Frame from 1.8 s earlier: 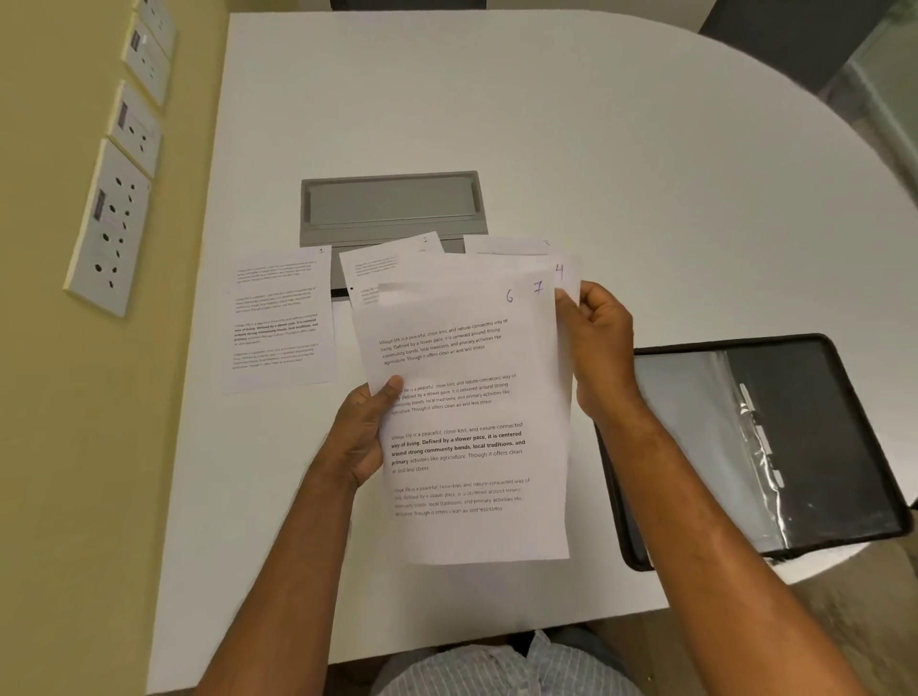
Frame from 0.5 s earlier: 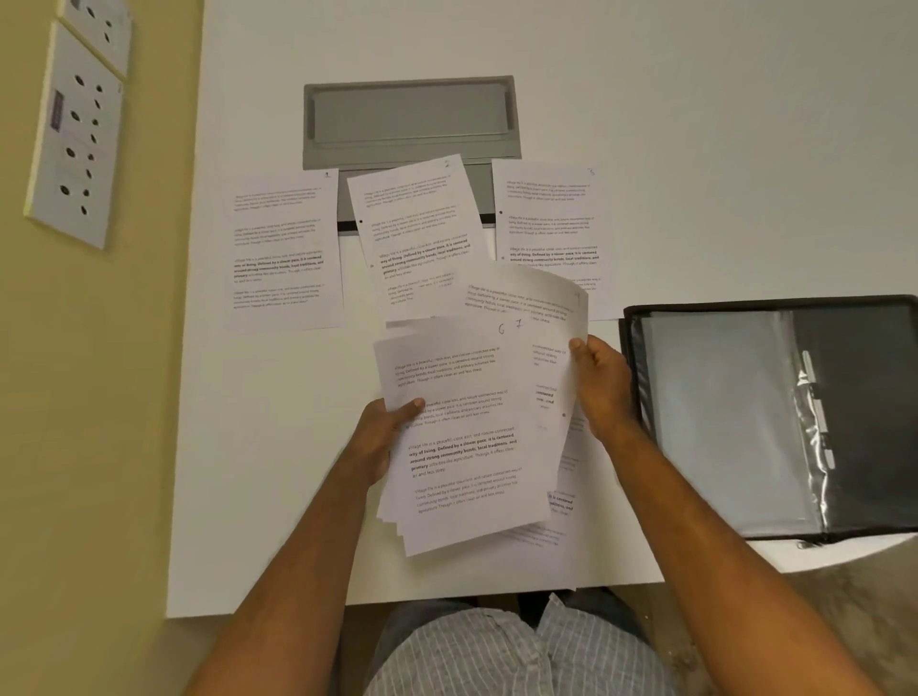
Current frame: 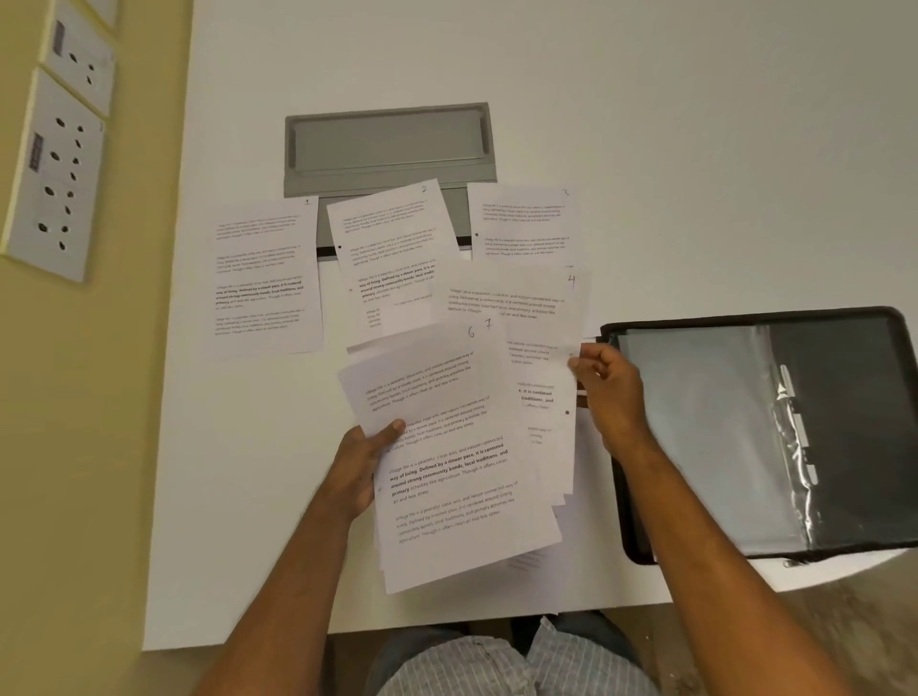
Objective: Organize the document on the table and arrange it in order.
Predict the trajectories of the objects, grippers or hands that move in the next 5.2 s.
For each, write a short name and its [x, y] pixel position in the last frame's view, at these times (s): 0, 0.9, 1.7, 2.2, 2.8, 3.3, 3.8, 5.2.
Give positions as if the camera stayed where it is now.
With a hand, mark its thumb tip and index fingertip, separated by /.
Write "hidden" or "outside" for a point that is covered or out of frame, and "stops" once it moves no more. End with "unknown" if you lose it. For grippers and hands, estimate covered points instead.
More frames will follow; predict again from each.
stack of printed sheets: [448, 452] [480, 441] [492, 444] [465, 451] [389, 460] [382, 428] [473, 469] [491, 470]
printed sheet numbered 4: [519, 352] [643, 264] [667, 252] stops
printed sheet numbered 8: [536, 560] [536, 560] [536, 560] [536, 560] [549, 494] [539, 488] [568, 474] hidden
left hand: [405, 427]/[408, 412] [438, 420]/[437, 411] [449, 423]/[447, 412] [439, 436]/[444, 430] [379, 480]/[392, 455] [405, 440]/[426, 435] [436, 460]/[437, 445] [445, 455]/[449, 441]
right hand: [575, 360]/[571, 354] [710, 255]/[699, 230] [642, 278]/[670, 254] [572, 425]/[581, 407] [531, 488]/[596, 450] [521, 507]/[579, 463] [564, 479]/[600, 455] [542, 470]/[542, 449]

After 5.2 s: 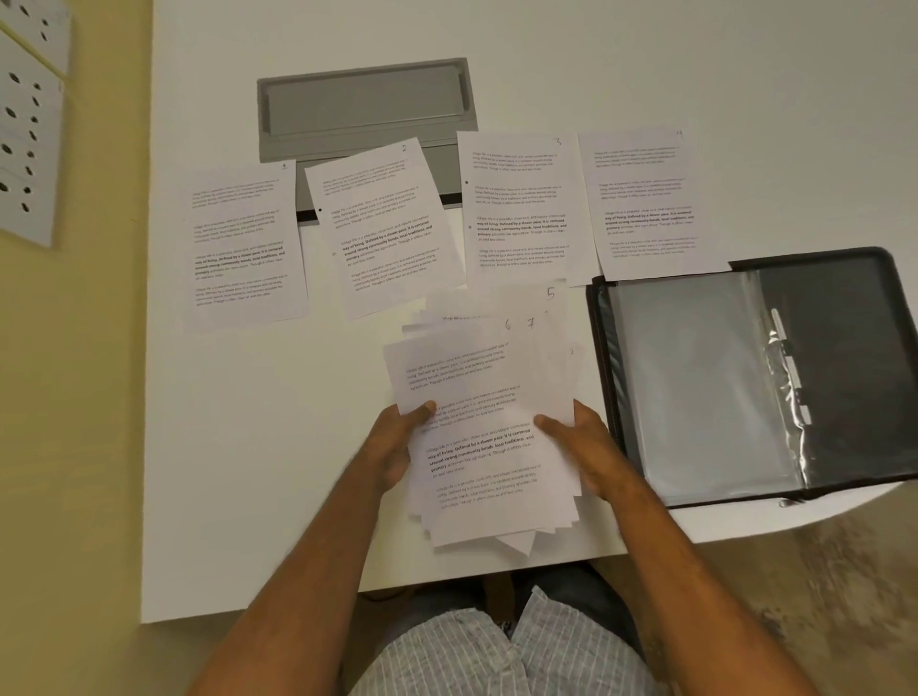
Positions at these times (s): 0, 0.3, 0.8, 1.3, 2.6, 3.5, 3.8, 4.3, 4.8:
stack of printed sheets: [485, 423] [488, 412] [506, 392] [596, 325] [656, 251] [657, 271] [546, 333] [351, 434] [280, 443]
printed sheet numbered 5: hidden hidden hidden [675, 226] [764, 180] [780, 181] [780, 181] hidden hidden
printed sheet numbered 6: hidden hidden hidden hidden hidden hidden hidden [379, 425] [345, 423]
left hand: [437, 410]/[441, 397] [433, 392]/[442, 375] [455, 369]/[461, 351] [548, 303]/[548, 295] [619, 229]/[608, 220] [598, 263]/[591, 254] [495, 325]/[488, 310] [275, 428]/[285, 412] [217, 448]/[237, 434]
right hand: [536, 420]/[535, 401] [546, 397]/[542, 376] [588, 323]/[596, 297] [728, 181]/[722, 187] [843, 183]/[848, 162] [717, 186]/[713, 190] [598, 273]/[621, 262] [394, 380]/[415, 368] [369, 404]/[380, 417]

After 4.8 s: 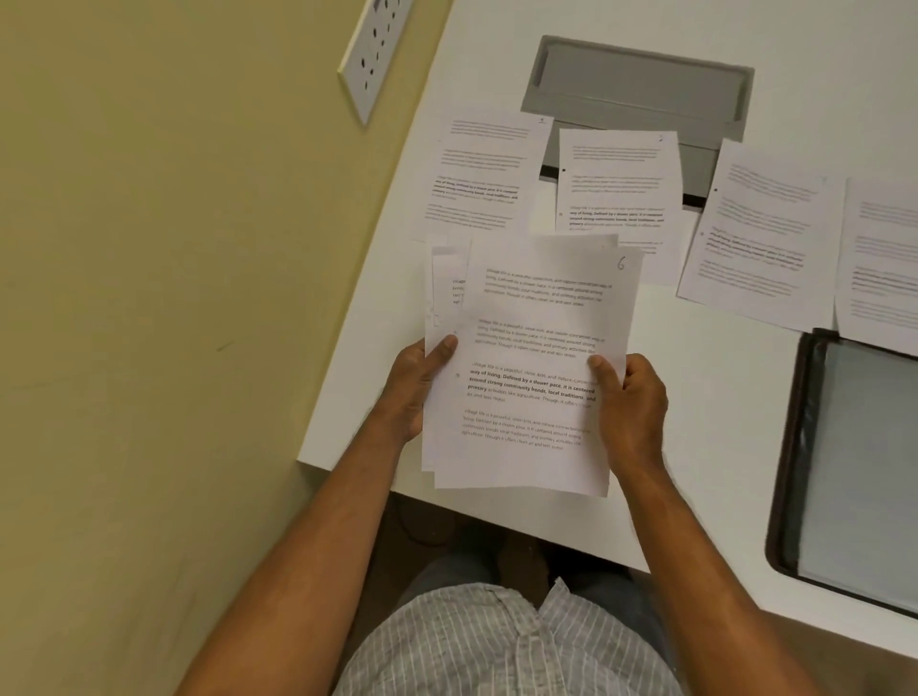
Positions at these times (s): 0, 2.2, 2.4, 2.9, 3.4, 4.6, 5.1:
stack of printed sheets: [502, 359] [489, 395] [504, 382] [525, 384] [480, 358] [508, 388] [606, 410]
printed sheet numbered 6: [536, 367] [401, 324] stops
printed sheet numbered 7: hidden [487, 396] [503, 382] [530, 388] [572, 375] [602, 376] [495, 323]
printed sheet numbered 9: hidden hidden hidden hidden hidden [508, 391] [606, 412]
left hand: [455, 341]/[466, 336] [428, 359]/[445, 354] [448, 355]/[459, 348] [476, 357]/[481, 348] [452, 345]/[461, 339] [454, 363]/[465, 359] [531, 361]/[543, 365]
right hand: [600, 356]/[600, 372] [532, 384]/[522, 385] [574, 374]/[575, 357] [589, 383]/[604, 387] [635, 381]/[620, 397] [586, 396]/[584, 402] unknown

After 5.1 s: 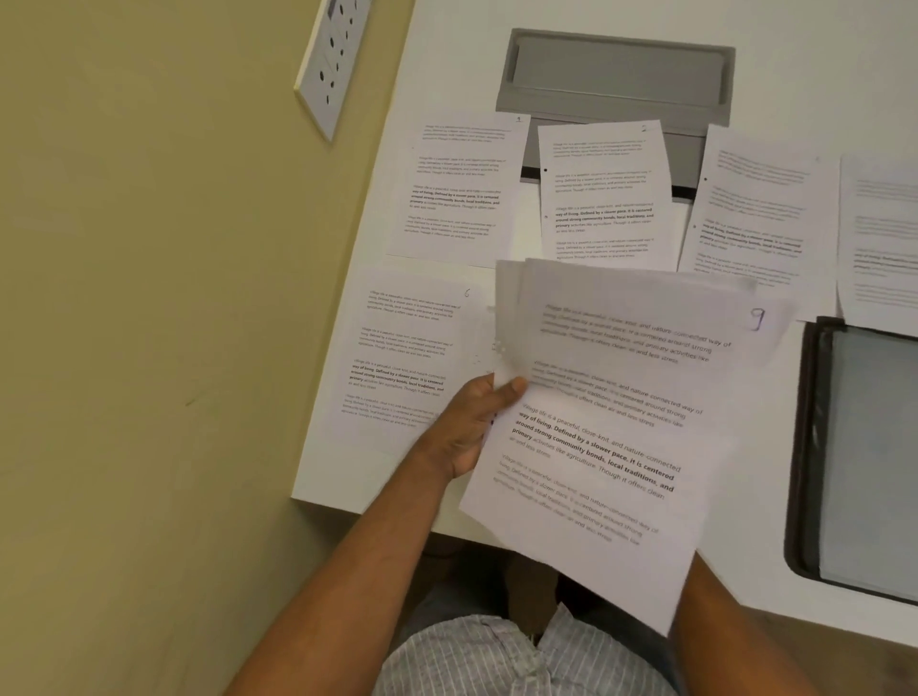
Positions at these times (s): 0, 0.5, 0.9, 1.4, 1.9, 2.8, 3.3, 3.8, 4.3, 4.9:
stack of printed sheets: [610, 431] [558, 405] [536, 401] [539, 391] [528, 409] [490, 407] [479, 400] [488, 401] [485, 416] [564, 420]
printed sheet numbered 7: [485, 344] [485, 344] [485, 344] [485, 344] [485, 344] [485, 344] [485, 344] [593, 348] [565, 328] [495, 355]
printed sheet numbered 8: hidden hidden hidden hidden [623, 335] [631, 432] [616, 458] [630, 437] stops
printed sheet numbered 9: [610, 433] [572, 403] [563, 405] [568, 404] [551, 421] [507, 413] [493, 407] [503, 407] [501, 419] [617, 428]
left hand: [526, 385]/[539, 385] [492, 371]/[508, 369] [483, 377]/[489, 373] [482, 378]/[492, 369] [481, 382]/[496, 375] [447, 389]/[449, 373] [430, 388]/[429, 373] [435, 388]/[436, 370] [436, 396]/[434, 378] [519, 399]/[518, 385]

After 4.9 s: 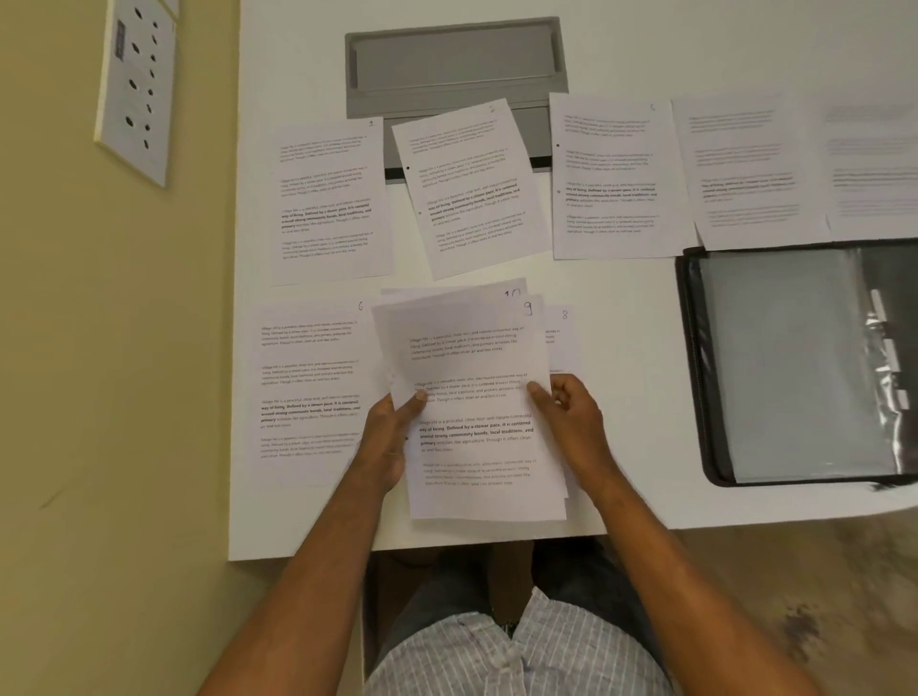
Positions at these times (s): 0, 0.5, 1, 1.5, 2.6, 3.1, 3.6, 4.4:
printed sheet numbered 9: [476, 409] [540, 397] [618, 393] [650, 374] [619, 375] [565, 380] stops
printed sheet numbered 10: hidden [466, 377] [460, 358] [498, 384] [505, 392] [600, 379] [711, 367] [762, 369]
black folder with clear sleeves: [832, 363] [832, 363] [832, 363] [832, 363] [832, 363] [832, 363] [832, 363] [810, 367]
left hand: [427, 397]/[426, 383] [458, 370]/[470, 364] [410, 357]/[413, 348] [442, 385]/[447, 376] [451, 376]/[457, 367] [551, 347]/[557, 344] [662, 341]/[666, 343] [707, 344]/[713, 346]
right hand: [535, 385]/[535, 391] [620, 390]/[607, 399] [700, 391]/[691, 384] [739, 371]/[736, 357] [669, 399]/[689, 364] [771, 393]/[769, 379] [852, 368]/[840, 357] outside

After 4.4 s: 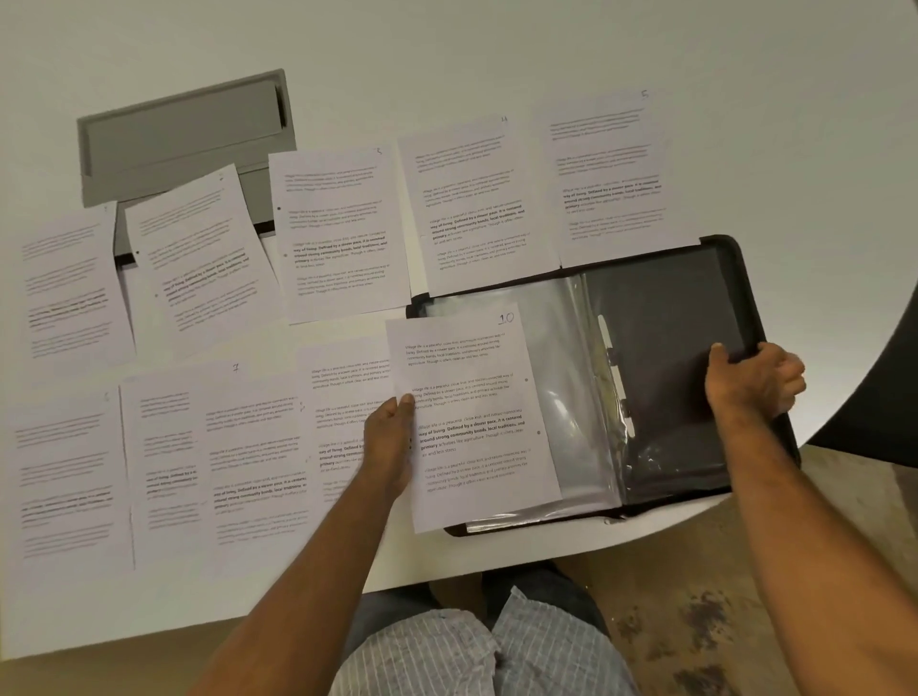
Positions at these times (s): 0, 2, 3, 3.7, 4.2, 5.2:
printed sheet numbered 10: [473, 418] [491, 407] [464, 417] [452, 429] [466, 425] [466, 425]
black folder with clear sleeves: [600, 383] [680, 349] [678, 352] [678, 352] [679, 349] [721, 337]
left hand: [411, 401]/[425, 399] [421, 411]/[402, 408] [399, 425]/[368, 398] [438, 449]/[411, 403] [460, 470]/[454, 417] [468, 457]/[476, 401]
right hand: [718, 351]/[762, 353] [822, 302]/[864, 274] [522, 396]/[538, 380] [566, 413]/[576, 398] [699, 452]/[708, 468] [778, 422]/[810, 412]

